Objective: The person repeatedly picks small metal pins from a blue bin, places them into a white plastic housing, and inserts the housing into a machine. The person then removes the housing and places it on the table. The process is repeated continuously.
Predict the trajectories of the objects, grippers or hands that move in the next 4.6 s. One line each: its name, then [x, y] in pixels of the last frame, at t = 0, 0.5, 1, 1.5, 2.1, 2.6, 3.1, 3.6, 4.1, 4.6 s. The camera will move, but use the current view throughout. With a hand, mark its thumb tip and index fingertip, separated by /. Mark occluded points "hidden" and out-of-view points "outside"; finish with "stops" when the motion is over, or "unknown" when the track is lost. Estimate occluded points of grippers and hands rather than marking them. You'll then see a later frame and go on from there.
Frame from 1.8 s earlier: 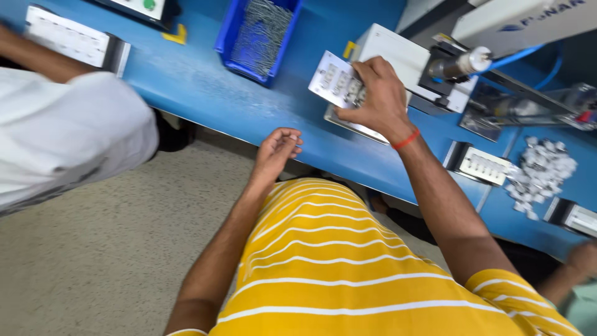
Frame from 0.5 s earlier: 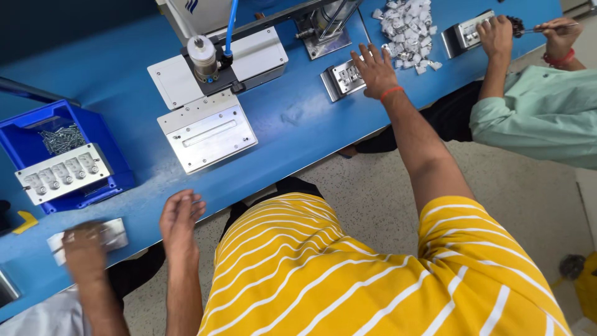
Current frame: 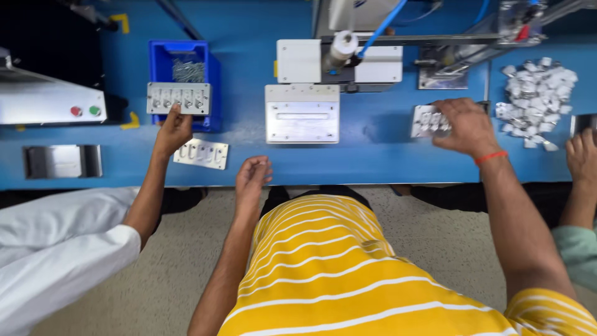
metal fixture plate loaded with white housings: [443, 121] [291, 121] [292, 121] [288, 123] [289, 122] [295, 122] stops
empty slotted metal fixture plate: [201, 153] [201, 153] [201, 153] [201, 153] [201, 153] [201, 153] [201, 153] [203, 148] [210, 148] [336, 158]
left hand: [264, 163]/[266, 158] [262, 130]/[264, 123] [273, 133]/[268, 127] [273, 139]/[256, 123] [274, 141]/[259, 122] [278, 137]/[263, 118] [256, 165]/[247, 153] [199, 163]/[187, 157] [209, 145]/[184, 143] [274, 162]/[271, 154]
right hand: [436, 139]/[436, 104] [297, 138]/[294, 103] [296, 138]/[289, 103] [295, 139]/[286, 105] [295, 139]/[289, 104] [298, 142]/[294, 102] [374, 29]/[383, 6] [383, 33]/[386, 6] [340, 156]/[344, 145] [329, 175]/[325, 151]

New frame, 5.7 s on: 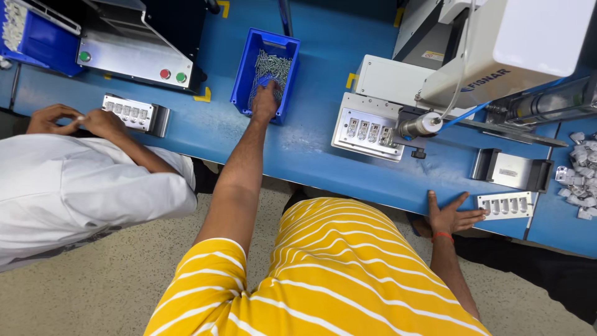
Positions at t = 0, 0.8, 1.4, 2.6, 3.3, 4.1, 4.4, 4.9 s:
handful of small metal pins: [266, 84] [273, 100] [277, 101] [297, 143] [359, 199] [365, 190] [352, 184] [375, 189]
left hand: [279, 101]/[276, 83] [269, 84]/[277, 79] [270, 87]/[280, 86] [301, 141]/[303, 131] [364, 190]/[370, 183] [370, 185]/[380, 183] [356, 180]/[367, 179] [377, 192]/[386, 197]
right hand: [430, 187]/[474, 186] [434, 185]/[474, 186] [380, 204]/[392, 195] [377, 192]/[379, 186] [372, 209]/[377, 200] [432, 165]/[435, 160] [434, 159]/[435, 156] [426, 176]/[433, 169]

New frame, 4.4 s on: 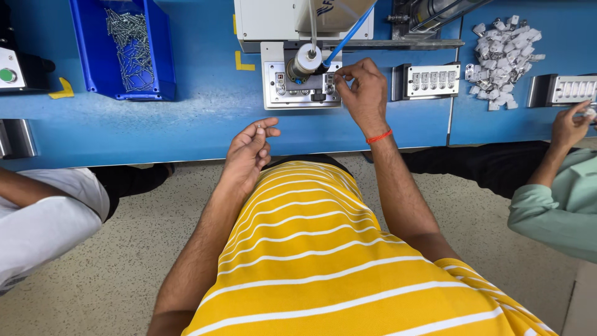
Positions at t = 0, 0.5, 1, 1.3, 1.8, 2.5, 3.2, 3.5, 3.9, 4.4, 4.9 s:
handful of small metal pins: [260, 133] [287, 132] [305, 140] [304, 142] [276, 142] [288, 137] [256, 128] [251, 138] [243, 140] [254, 128] [265, 125]
left hand: [264, 128]/[276, 123] [290, 134]/[301, 136] [311, 143]/[304, 156] [306, 141]/[314, 151] [279, 140]/[289, 122] [294, 144]/[296, 105] [267, 130]/[272, 111] [258, 139]/[257, 124] [251, 141]/[247, 128] [257, 132]/[247, 109] [261, 120]/[260, 114]
right hand: [338, 78]/[339, 74] [333, 99]/[337, 89] [312, 140]/[311, 131] [313, 144]/[312, 134] [340, 81]/[342, 77] [299, 138]/[295, 124] [322, 110]/[323, 104] [299, 81]/[301, 74] [284, 76]/[284, 69] [265, 127]/[260, 114] [277, 130]/[275, 123]

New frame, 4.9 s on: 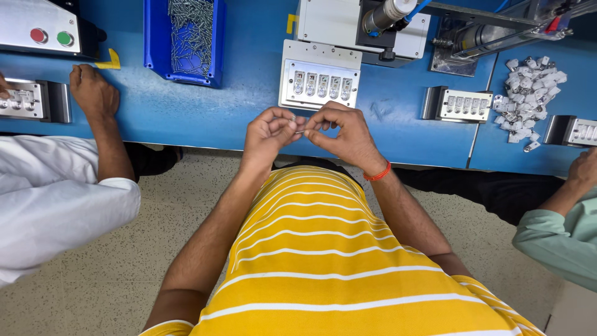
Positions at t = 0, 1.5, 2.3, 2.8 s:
handful of small metal pins: [298, 128] [302, 111] hidden hidden
left hand: [294, 122]/[295, 116] [296, 111]/[294, 101] [225, 72]/[221, 67] [265, 107]/[264, 101]
right hand: [310, 134]/[310, 127] [309, 114]/[310, 106] [310, 86]/[313, 76] [324, 108]/[322, 63]

